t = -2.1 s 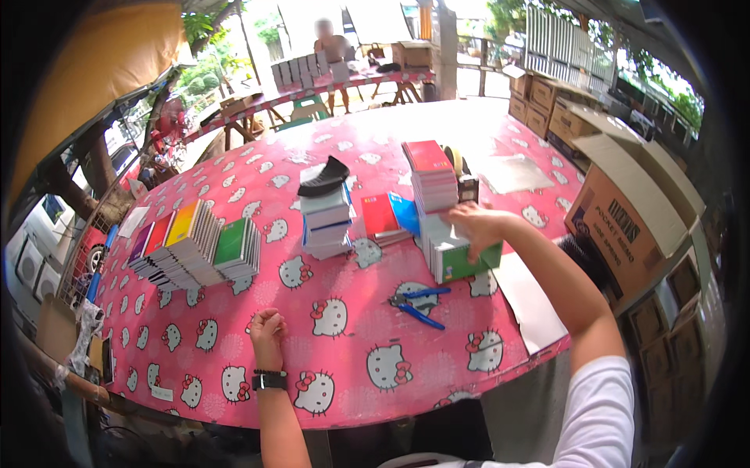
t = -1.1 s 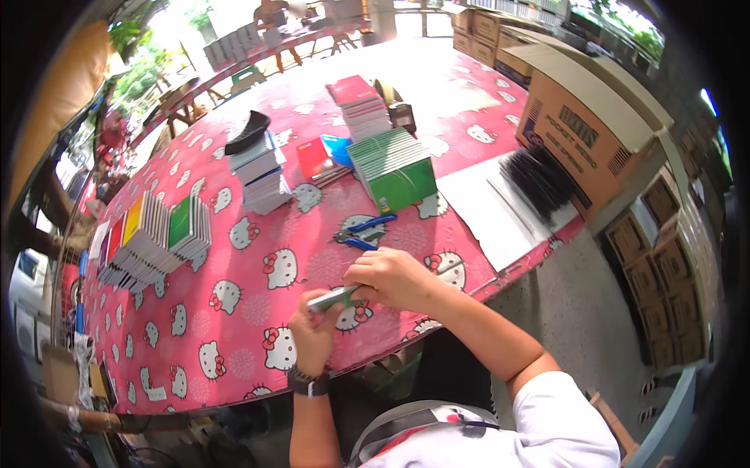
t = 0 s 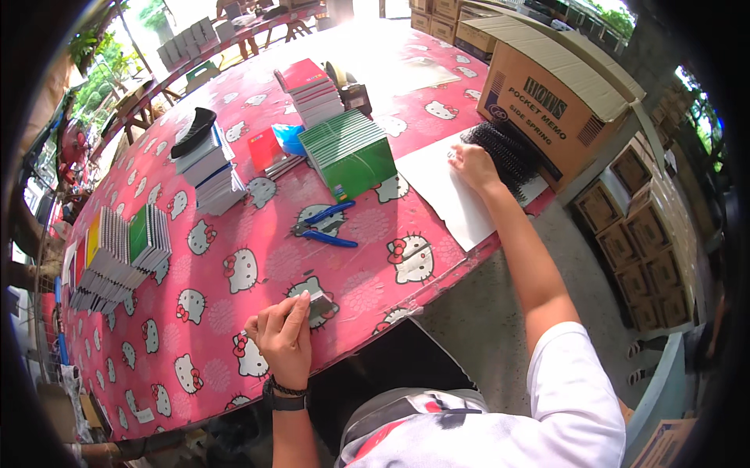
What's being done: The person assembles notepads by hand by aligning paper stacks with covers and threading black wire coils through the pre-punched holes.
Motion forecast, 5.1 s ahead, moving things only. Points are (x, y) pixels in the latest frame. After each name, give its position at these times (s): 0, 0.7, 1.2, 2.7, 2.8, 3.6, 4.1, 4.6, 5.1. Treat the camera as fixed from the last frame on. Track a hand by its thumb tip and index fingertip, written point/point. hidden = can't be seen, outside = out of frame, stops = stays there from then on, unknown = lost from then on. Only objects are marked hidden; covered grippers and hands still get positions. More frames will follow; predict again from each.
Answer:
green notepad: (295, 314) (281, 320) (281, 322) (283, 337) (284, 337) (289, 334) (285, 335) (289, 327) (290, 328)
curved black rubber pad: (193, 132) (193, 132) (193, 132) (196, 139) (194, 140) (333, 306) (319, 311) (310, 299) (292, 299)
black wire coil: (459, 154) (337, 281) (344, 292) (357, 308) (358, 308) (357, 320) (350, 322) (342, 311) (321, 317)
left hand: (305, 313)/(306, 296) (304, 315)/(299, 304) (307, 318)/(300, 307) (332, 324)/(320, 311) (333, 324)/(319, 311) (311, 334)/(295, 326) (315, 338)/(270, 297) (296, 329)/(267, 322) (298, 331)/(268, 326)
right hand: (456, 154)/(454, 146) (328, 292)/(314, 286) (335, 307)/(318, 299) (188, 159)/(203, 122) (194, 160)/(203, 125) (351, 304)/(322, 310) (333, 312)/(310, 314) (304, 306)/(296, 302) (295, 320)/(286, 306)

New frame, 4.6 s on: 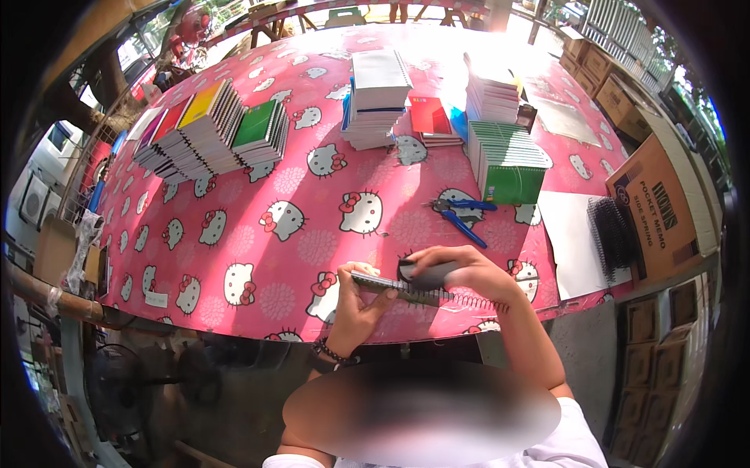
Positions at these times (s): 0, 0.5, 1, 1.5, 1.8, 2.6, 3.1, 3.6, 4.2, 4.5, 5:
green notepad: (395, 289) (396, 290) (394, 289) (396, 292) (386, 284) (303, 230) (251, 252) stops
green notepad: (513, 185) (513, 185) (513, 185) (513, 185) (513, 185) (513, 185) (474, 210) (368, 299) (383, 300) (378, 296) (376, 298)
curved black rubber pad: (427, 273) (406, 264) (423, 250) (408, 250) stops
black wire coil: (451, 298) (429, 294) (402, 279) (401, 278) (376, 269) (320, 235) (269, 253) stops
black wire coil: hidden hidden hidden hidden hidden hidden hidden hidden (593, 241) (594, 251) (464, 281)
left hand: (395, 293)/(368, 273) (396, 296)/(367, 277) (395, 291)/(371, 275) (387, 278)/(381, 270) (383, 271)/(373, 257) (315, 256)/(301, 229) (358, 282)/(332, 244) (357, 303)/(329, 272) (381, 305)/(403, 288) (375, 306)/(399, 287) (381, 305)/(399, 287)
right hand: (438, 279)/(415, 269) (419, 287)/(404, 269) (404, 278)/(400, 241) (387, 286)/(399, 266) (387, 269)/(391, 259) (484, 206)/(483, 188) (486, 213)/(493, 200) (396, 288)/(395, 271) (587, 248)/(595, 246) (588, 249)/(596, 250) (453, 285)/(446, 271)

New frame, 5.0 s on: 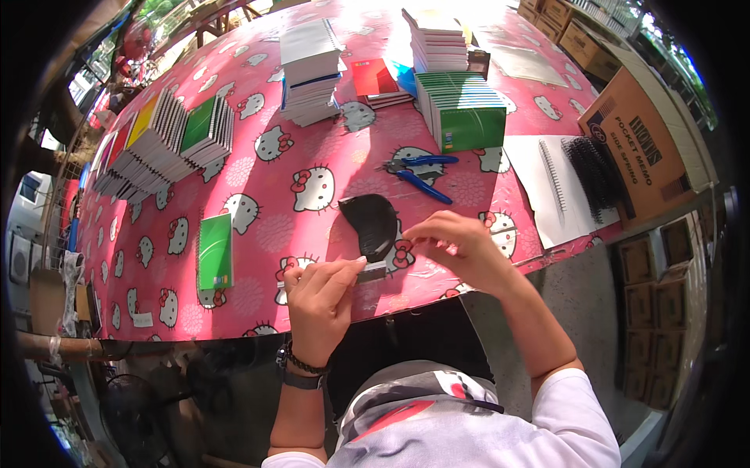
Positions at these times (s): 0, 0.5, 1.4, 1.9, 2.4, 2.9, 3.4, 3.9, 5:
green notepad: (342, 275) (345, 274) (329, 282) (335, 290) (335, 287) (340, 288) (335, 283) (345, 278) (300, 270)
curved black rubber pad: (370, 222) (370, 222) (375, 231) (399, 232) (394, 259) (369, 256) (341, 267) (357, 226) (365, 213)
black wire coil: (431, 242) (417, 252) (429, 266) (425, 282) (408, 282) (391, 289) (371, 280) (365, 270) (301, 248)
left hand: (347, 282)/(360, 260) (351, 283)/(365, 262) (396, 287)/(383, 273) (372, 294)/(357, 282) (368, 288)/(345, 258) (350, 292)/(306, 265) (354, 285)/(307, 269) (356, 278)/(313, 263) (260, 244)/(265, 239)
right hand: (420, 248)/(410, 235) (405, 268)/(394, 256) (403, 249)/(355, 216) (411, 244)/(382, 231) (394, 281)/(377, 263) (376, 276)/(353, 260) (338, 278)/(335, 260) (340, 256)/(331, 208) (326, 262)/(320, 222)

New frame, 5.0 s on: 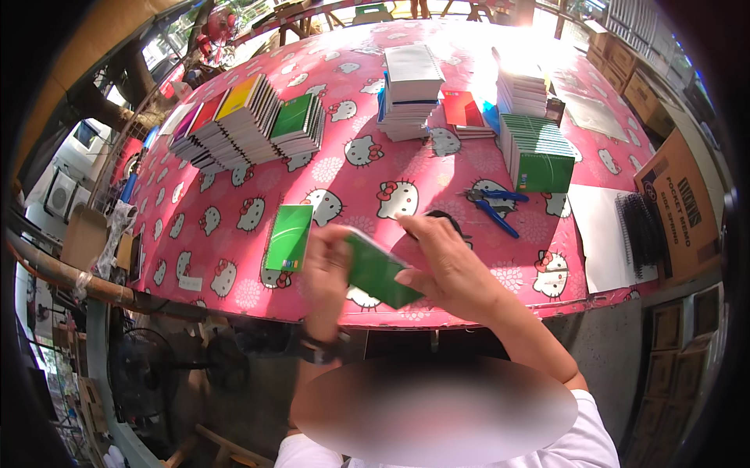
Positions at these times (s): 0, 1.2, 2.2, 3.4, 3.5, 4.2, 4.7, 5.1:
green notepad: (379, 269) (279, 242) stops
green notepad: (544, 173) (442, 261) (421, 276) (414, 278) (413, 278) (393, 289) stops
curved black rubber pad: (445, 223) (445, 223) (445, 223) (445, 223) (445, 223) (424, 251) (432, 249) (480, 252)
black wire coil: (381, 250) (298, 243) stops
black wire coil: hidden hidden (608, 211) (477, 274) (473, 276) (483, 297) (482, 292) (479, 286)
left hand: (340, 240)/(345, 236) (430, 272)/(430, 246) (420, 287)/(435, 273) (419, 287)/(421, 269) (429, 287)/(427, 270) (440, 299)/(443, 283) (437, 294)/(438, 281) (427, 300)/(422, 285)
right hand: (402, 266)/(405, 230) (466, 270)/(474, 255) (609, 224)/(616, 220) (459, 277)/(450, 256) (456, 286)/(446, 253) (440, 281)/(401, 236) (431, 281)/(416, 230) (502, 266)/(457, 251)

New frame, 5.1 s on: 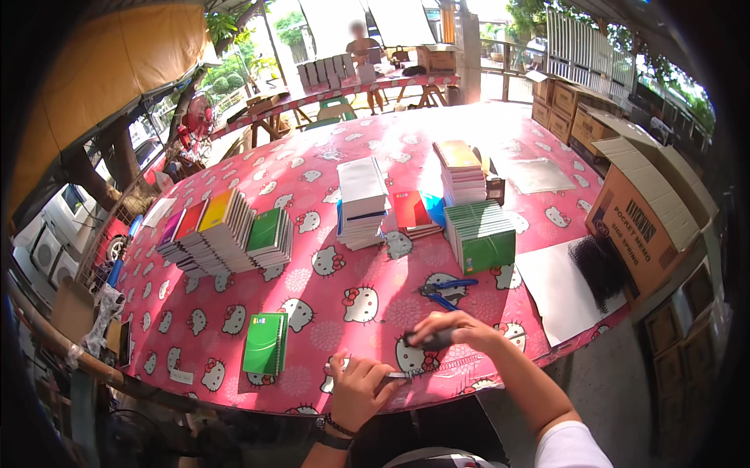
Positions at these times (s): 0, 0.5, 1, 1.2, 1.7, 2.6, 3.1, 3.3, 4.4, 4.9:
curved black rubber pad: (431, 339) (418, 352) (435, 316) (435, 316) (435, 316) (435, 316) (435, 316) (435, 316) (426, 329) (406, 371)
black wire coil: (443, 365) (436, 367) (430, 365) (424, 366) (414, 366) hidden hidden hidden (410, 380) (428, 383)
left hand: (398, 383)/(391, 372) (399, 378)/(389, 368) (399, 376)/(395, 366) (400, 374)/(395, 365) (402, 376)/(393, 366) (392, 375)/(375, 371) (393, 375)/(373, 370) (389, 374)/(369, 370) (400, 384)/(386, 367) (384, 385)/(372, 376)
right hand: (454, 347)/(417, 340) (420, 360)/(403, 346) (420, 367)/(411, 355) (414, 372)/(410, 360) (403, 372)/(405, 361) (398, 379)/(383, 362) (390, 377)/(380, 358) (391, 378)/(379, 360) (420, 352)/(416, 318) (410, 379)/(395, 373)

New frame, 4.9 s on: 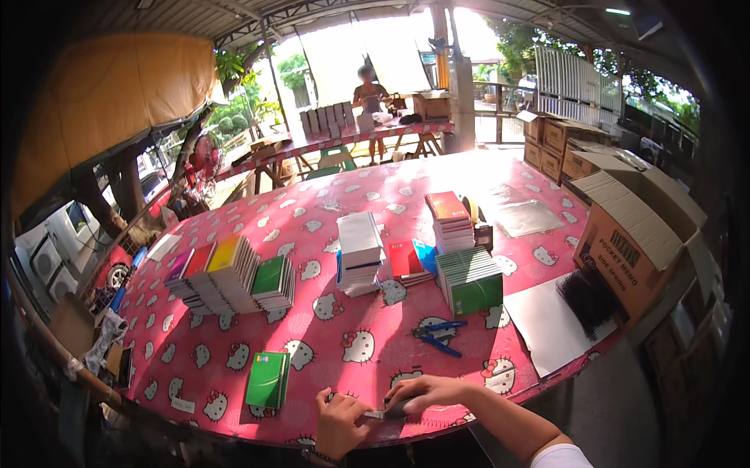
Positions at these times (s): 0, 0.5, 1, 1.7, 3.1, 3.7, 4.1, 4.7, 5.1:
green notepad: (366, 414) (365, 413) (362, 413) (371, 408) (370, 373) (368, 380) (366, 390) (375, 394) (376, 405)
curved black rubber pad: (400, 405) (394, 402) (389, 388) (386, 378) (386, 347) stops
black wire coil: (422, 417) (427, 414) (402, 412) (374, 405) (373, 368) (371, 374) (368, 379) (374, 384) (376, 389)
left hand: (380, 419)/(368, 410) (384, 416)/(369, 392) (364, 409)/(313, 379) (370, 410)/(345, 396) (352, 366)/(351, 357) (353, 373)/(351, 365) (352, 379)/(351, 373) (362, 387)/(358, 379) (363, 390)/(360, 381)
right hand: (404, 412)/(391, 408) (396, 412)/(384, 403) (386, 397)/(379, 390) (383, 389)/(385, 364) (368, 374)/(366, 355) (366, 382)/(364, 363) (368, 386)/(363, 371) (372, 394)/(368, 377) (372, 392)/(369, 374)

